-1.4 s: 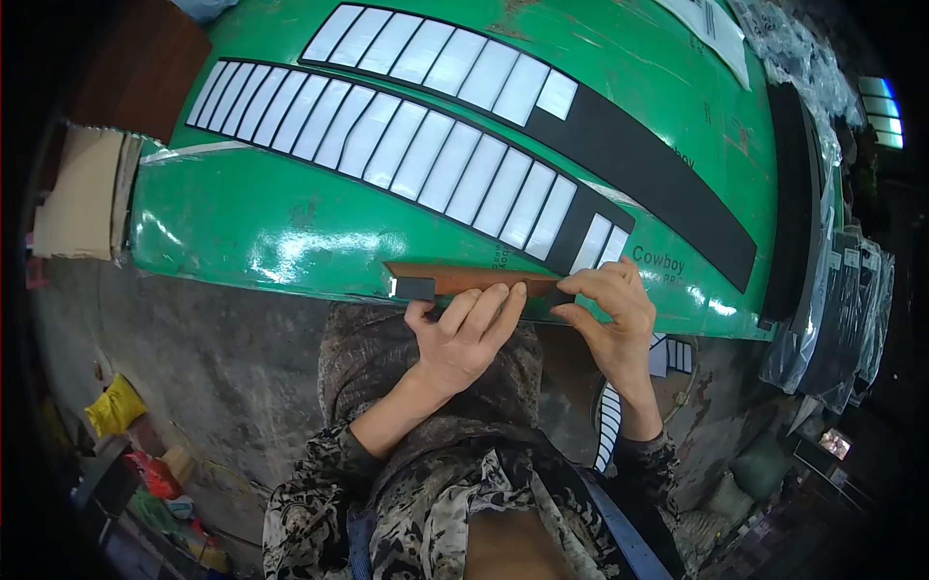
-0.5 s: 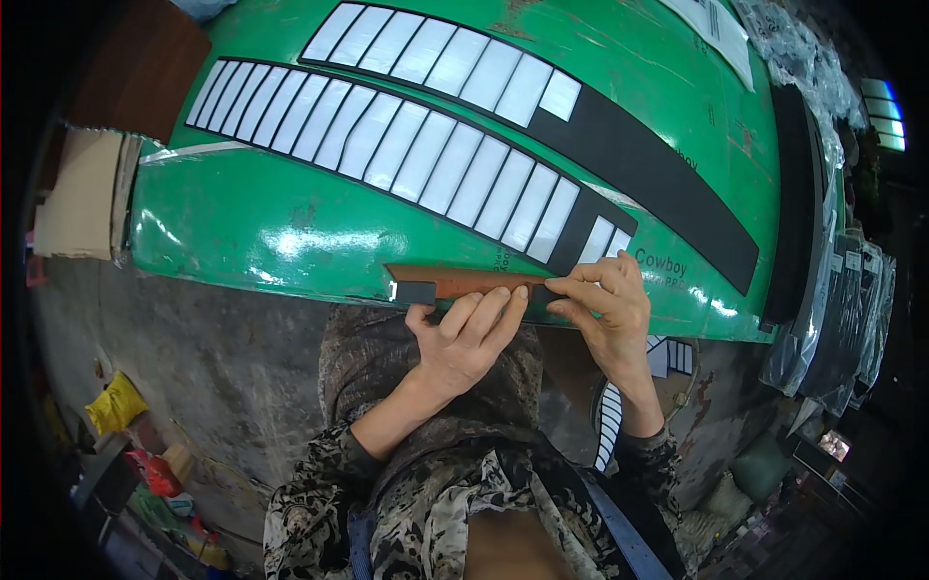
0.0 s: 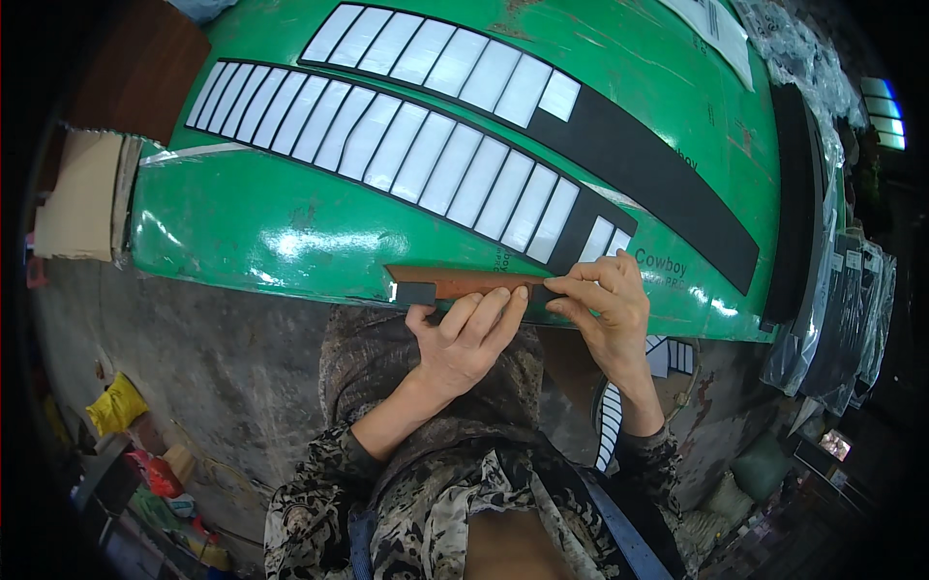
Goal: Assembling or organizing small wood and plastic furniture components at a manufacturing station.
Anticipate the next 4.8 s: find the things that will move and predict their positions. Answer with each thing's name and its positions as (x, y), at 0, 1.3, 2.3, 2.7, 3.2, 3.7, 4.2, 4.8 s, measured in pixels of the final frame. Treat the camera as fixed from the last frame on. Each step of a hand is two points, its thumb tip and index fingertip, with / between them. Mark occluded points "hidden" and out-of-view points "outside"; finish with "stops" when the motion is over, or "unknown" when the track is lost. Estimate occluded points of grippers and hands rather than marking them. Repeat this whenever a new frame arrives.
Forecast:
brown wooden panel: (476, 283) (471, 277) (468, 272) (469, 271) (476, 275) (473, 285) (464, 314) (465, 292)
small black foam pad: (544, 294) (536, 282) (530, 278) (532, 277) (534, 281) (537, 295) (539, 323) (529, 301)
left hand: (496, 316)/(518, 297) (481, 305)/(509, 284) (479, 299)/(501, 274) (479, 298)/(502, 274) (482, 301)/(504, 278) (489, 314)/(509, 294) (490, 336)/(539, 333) (488, 318)/(525, 308)
right hand: (551, 309)/(555, 282) (560, 299)/(579, 257) (541, 291)/(552, 266) (541, 289)/(551, 265) (542, 294)/(552, 269) (543, 309)/(559, 273) (533, 338)/(550, 316) (536, 327)/(536, 297)

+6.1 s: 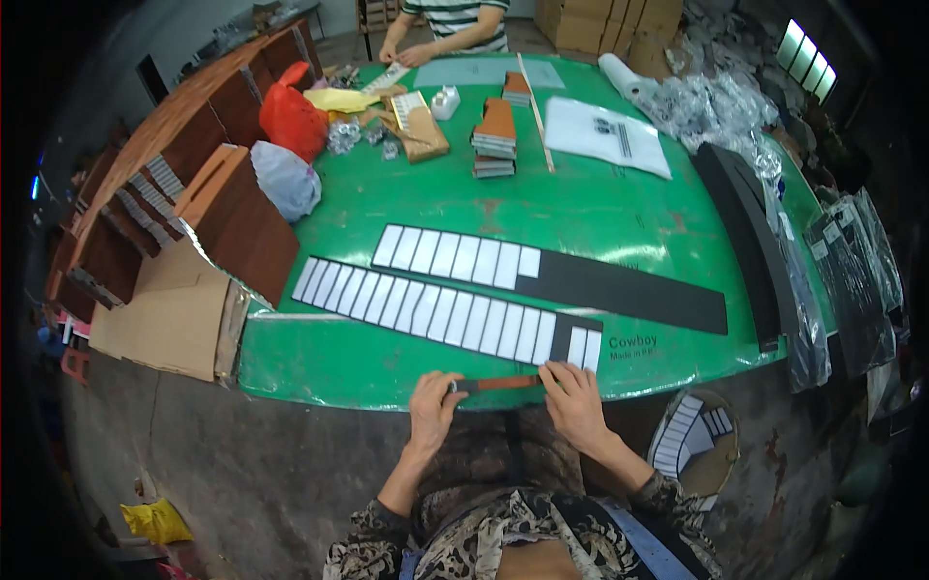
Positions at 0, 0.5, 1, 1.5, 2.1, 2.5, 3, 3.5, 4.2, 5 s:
brown wooden panel: (498, 384) (482, 285) (510, 113) (495, 119) (495, 119) (495, 119) (495, 119) hidden hidden hidden
brown wooden panel: (212, 186) (212, 186) (212, 186) (212, 186) (222, 186) (451, 368) (499, 392) (503, 394) (509, 398) (511, 382)
small black foam pad: hidden hidden hidden hidden hidden hidden (595, 326) (595, 326) (595, 325) (621, 321)
left hand: (462, 394)/(458, 376) (457, 322)/(461, 311) (439, 310)/(444, 298) (235, 245)/(227, 228) (215, 220)/(189, 198) (424, 389)/(416, 367) (458, 401)/(442, 373) (457, 405)/(451, 387) (464, 405)/(458, 385) (470, 389)/(468, 368)
right hand: (552, 399)/(544, 368) (503, 340)/(504, 298) (526, 118)/(534, 115) (536, 127)/(538, 119) (579, 236)/(568, 230) (515, 378)/(520, 334) (536, 399)/(541, 377) (599, 338)/(599, 325) (605, 342)/(598, 330) (626, 323)/(621, 321)

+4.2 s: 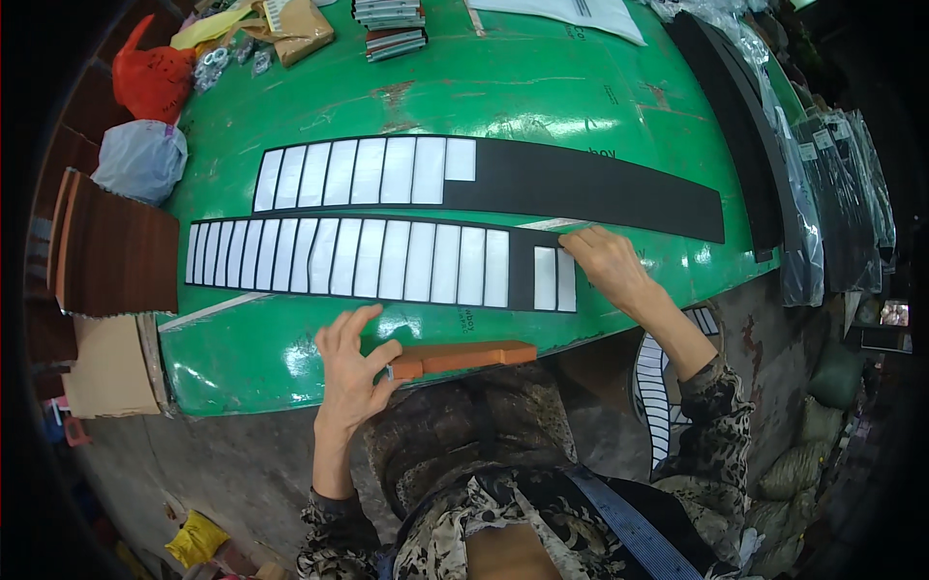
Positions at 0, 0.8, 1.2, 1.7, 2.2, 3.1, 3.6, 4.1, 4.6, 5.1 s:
brown wooden panel: (462, 357) (460, 338) (464, 342) (453, 353) (443, 355) hidden hidden hidden hidden (451, 351)
small black foam pad: (566, 242) (603, 236) (532, 344) (421, 378) (402, 372) (398, 372) (398, 371) (397, 372) (397, 371) (423, 362)
left hand: (407, 373)/(394, 351) (409, 354)/(400, 326) (417, 358)/(404, 331) (427, 368)/(413, 338) stops
right hand: (579, 257)/(568, 242) (607, 233)/(599, 230) (538, 348)/(523, 322) (448, 380)/(436, 354) (439, 373)/(424, 353) (438, 375)/(420, 355) (436, 375)/(420, 355) (439, 374)/(422, 356) (437, 373)/(419, 355) (442, 378)/(426, 343)

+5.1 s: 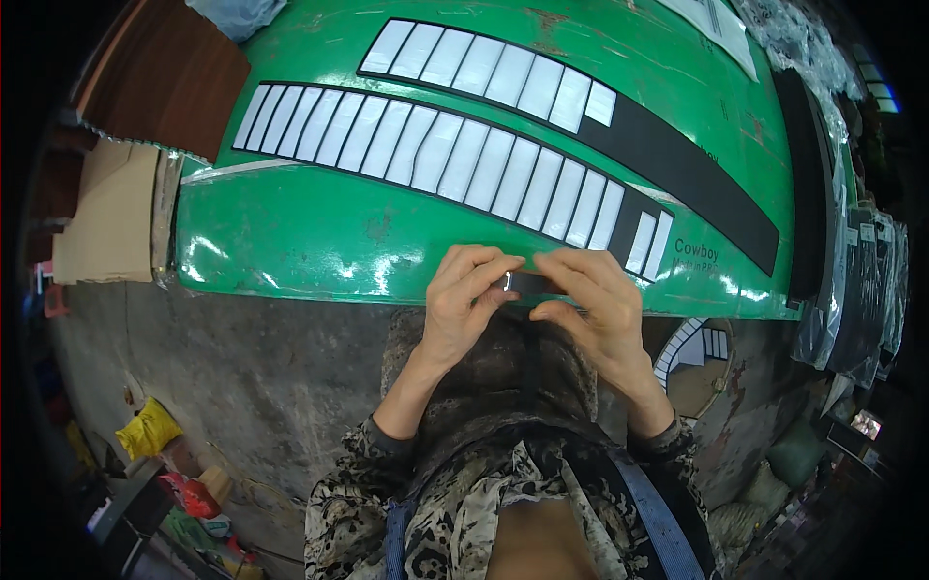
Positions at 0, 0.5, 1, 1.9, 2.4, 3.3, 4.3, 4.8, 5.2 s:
mostly peeled foam pad sheet: (454, 157) (454, 157) (454, 157) (454, 157) (453, 170) (456, 194) (466, 192) stops
left hand: (513, 294)/(516, 258) (511, 287)/(513, 254) (510, 287)/(511, 256) (475, 284)/(478, 245) (583, 214)/(607, 190) (608, 193)/(633, 172) (640, 213)/(633, 174) (627, 201)/(629, 161) (630, 199)/(633, 160)
right hand: (535, 307)/(542, 262) (533, 293)/(542, 267) (534, 291)/(543, 265) (602, 261)/(617, 231) (628, 244)/(652, 208) (644, 198)/(644, 186) (634, 199)/(638, 186) (644, 238)/(643, 199) (641, 232)/(644, 192)

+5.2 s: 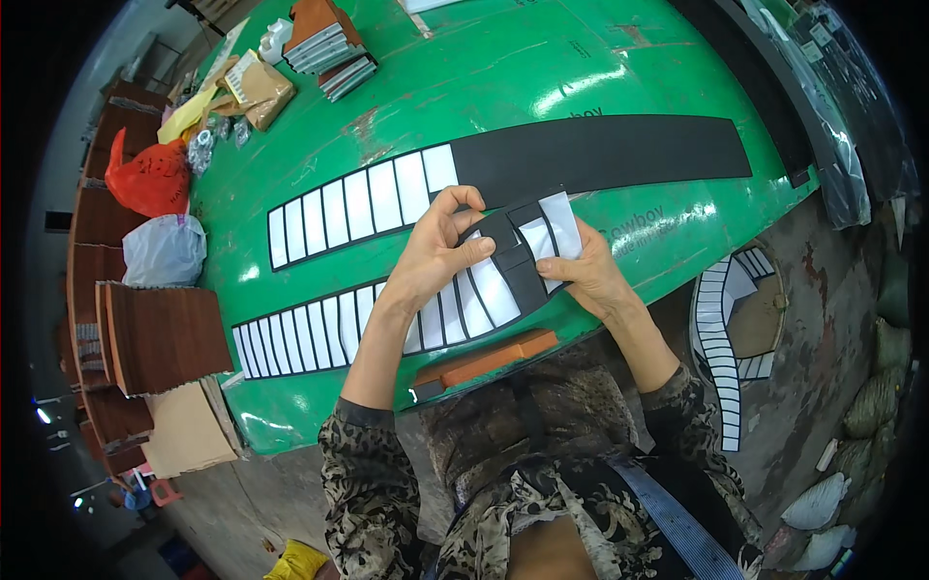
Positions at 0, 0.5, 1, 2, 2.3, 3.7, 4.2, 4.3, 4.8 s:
brown wooden panel: (485, 362) (485, 362) (485, 362) (485, 362) (485, 362) (495, 357) (498, 352) stops
left hand: (499, 247)/(484, 206) (505, 246)/(489, 207) (496, 245)/(487, 211) (510, 258)/(515, 226) (404, 318)/(403, 291) (449, 385)/(433, 367) (449, 380)/(421, 349) stops
right hand: (536, 265)/(529, 215) (538, 264)/(531, 213) (535, 265)/(529, 215) (570, 271)/(574, 229) (587, 281)/(566, 265) (461, 387)/(443, 371) (453, 385)/(427, 371) stops

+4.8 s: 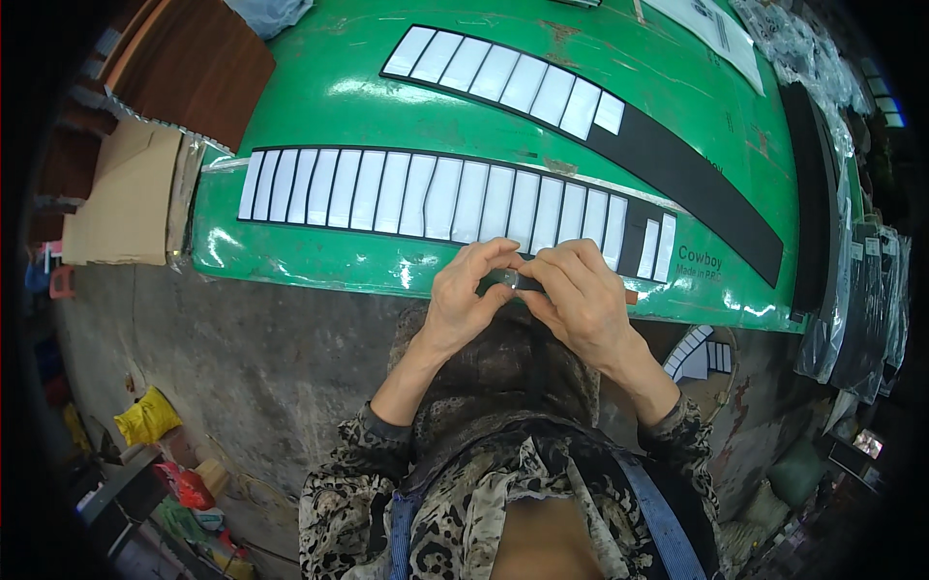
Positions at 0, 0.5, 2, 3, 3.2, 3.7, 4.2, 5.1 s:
brown wooden panel: (570, 289) (563, 276) (552, 279) (567, 287) (566, 283) (557, 285) (550, 290) (550, 292)
small black foam pad: (525, 281) (529, 271) (513, 269) hidden hidden (510, 280) (508, 291) (508, 294)
small black foam pad: hidden hidden (609, 138) (645, 147) (666, 139) (659, 298) (629, 295) (625, 293)
left hand: (506, 288)/(509, 241) (519, 280)/(514, 238) (503, 283)/(522, 271) (515, 301)/(547, 294) (526, 302)/(557, 300) (563, 316)/(583, 297) (576, 321)/(591, 303) (579, 323)/(593, 304)
right hand: (531, 296)/(526, 262) (541, 293)/(544, 253) (595, 224)/(602, 187) (608, 146)/(632, 138) (643, 142)/(652, 137) (643, 313)/(653, 287) (627, 317)/(632, 291) (623, 315)/(628, 290)

